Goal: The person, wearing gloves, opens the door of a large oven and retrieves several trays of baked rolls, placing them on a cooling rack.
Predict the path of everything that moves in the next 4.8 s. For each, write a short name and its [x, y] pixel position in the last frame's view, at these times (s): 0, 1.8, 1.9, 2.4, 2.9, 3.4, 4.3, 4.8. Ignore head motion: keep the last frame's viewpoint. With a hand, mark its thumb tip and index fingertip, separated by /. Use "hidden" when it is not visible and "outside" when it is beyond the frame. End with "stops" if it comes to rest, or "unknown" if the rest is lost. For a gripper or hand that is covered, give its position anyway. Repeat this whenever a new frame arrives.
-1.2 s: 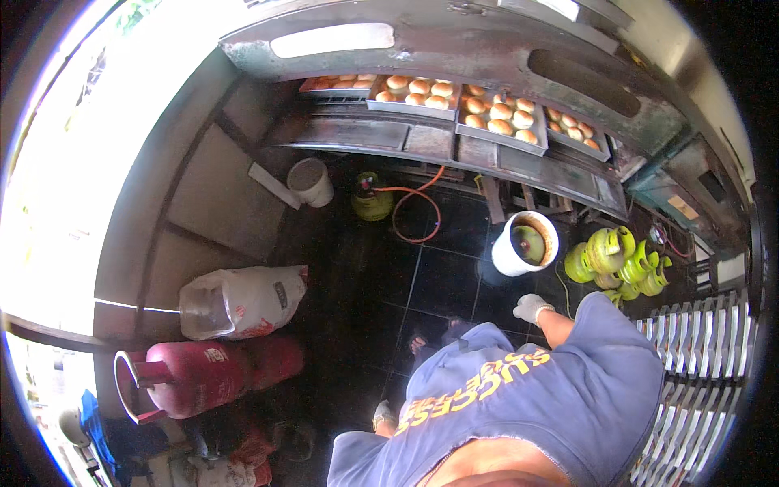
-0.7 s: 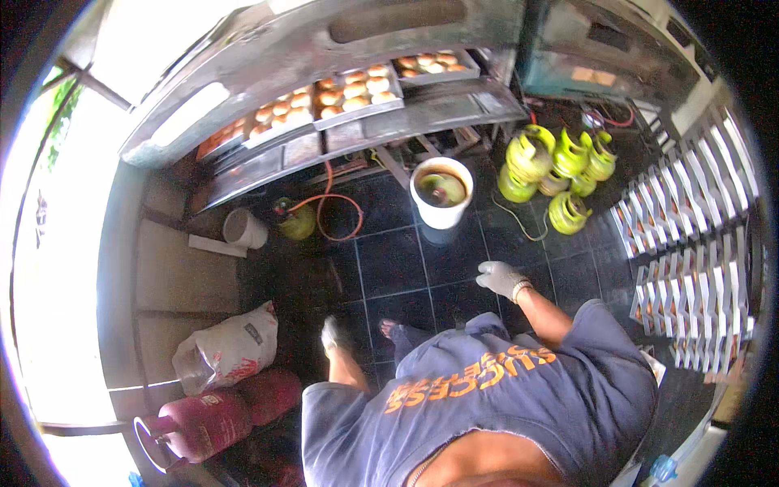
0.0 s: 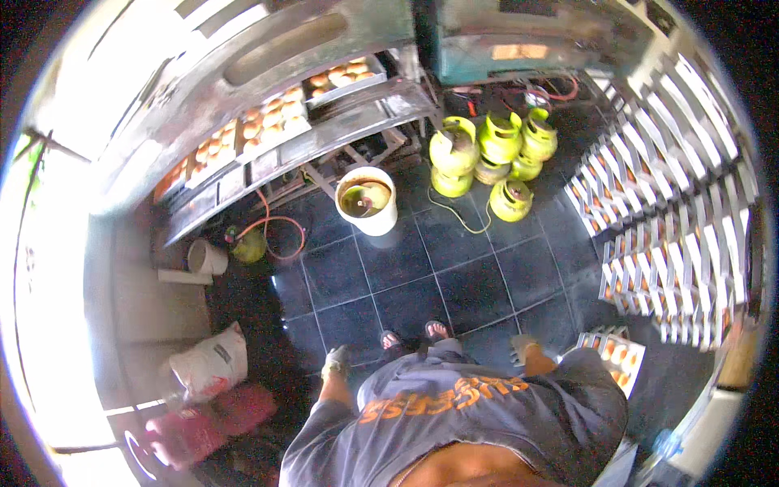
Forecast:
wide metal oven door with windows: [213, 91] [213, 91] [213, 91] [213, 91] [213, 91] [213, 91] [184, 130] [194, 172]
metal tray of baked rolls: [273, 122] [239, 132] [236, 132] [225, 152] [225, 152] [225, 136] [205, 140] hidden
left hand: [350, 350]/[350, 351] [265, 317]/[271, 320] [259, 312]/[264, 315] [296, 363]/[301, 365] [364, 411]/[371, 411] [292, 388]/[296, 393] [230, 313]/[232, 315] [242, 379]/[246, 383]
right hand: [509, 343]/[509, 348] [276, 159]/[279, 147] [274, 161]/[276, 150] [319, 247]/[323, 240] [291, 269]/[295, 261] [217, 181]/[221, 178] [186, 117]/[183, 107] [227, 161]/[224, 158]

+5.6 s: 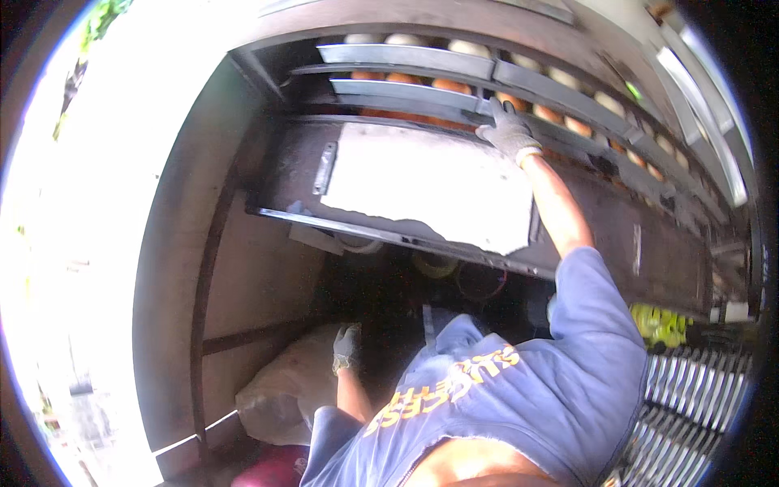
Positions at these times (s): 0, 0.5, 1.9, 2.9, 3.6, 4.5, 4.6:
metal tray of baked rolls: [408, 93] [398, 94] [380, 165] stops
metal tray of baked rolls: [550, 122] [550, 122] [550, 122] [539, 194] [546, 200] stops
metal tray of baked rolls: [637, 164] [637, 164] [637, 164] [654, 207] [645, 245] stops
metal tray of baked rolls: [711, 253] [711, 253] [711, 253] [711, 253] [705, 319] [700, 297] [700, 297]
left hand: [361, 336]/[361, 333] [351, 403]/[348, 399] [403, 360]/[403, 353] [555, 273]/[538, 265] [462, 452]/[451, 451] [456, 419]/[444, 424] [457, 434]/[450, 444]
right hand: [488, 132]/[495, 105] [472, 107]/[482, 106] [658, 256]/[662, 253] [674, 240]/[680, 239] [655, 303]/[662, 297] [613, 76]/[608, 59] [622, 81]/[617, 61]

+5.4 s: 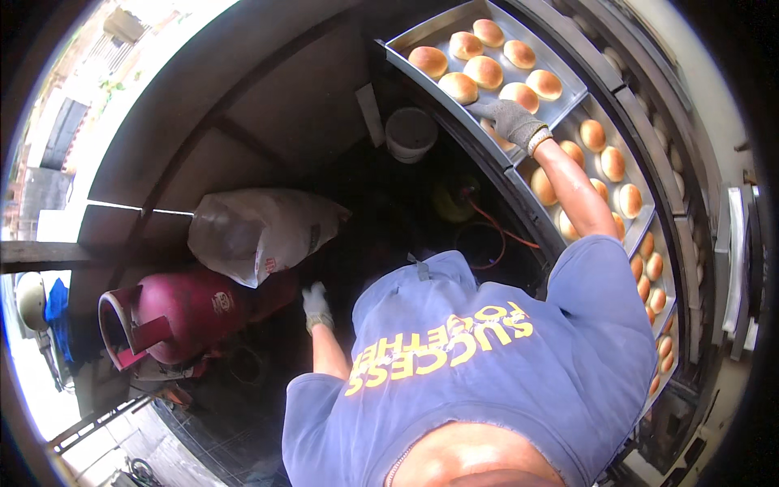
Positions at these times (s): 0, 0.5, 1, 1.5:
small metal scraper: [480, 107] [474, 69] [565, 144] [560, 174]
golden baked roll: [458, 86] [450, 63] [441, 86] [441, 86]
left hand: [307, 300]/[300, 301] [321, 286]/[318, 288] [300, 257]/[298, 256] [344, 285]/[342, 282]
right hand: [463, 111]/[443, 101] [488, 81]/[477, 63] [561, 164]/[564, 142] [568, 196]/[562, 183]

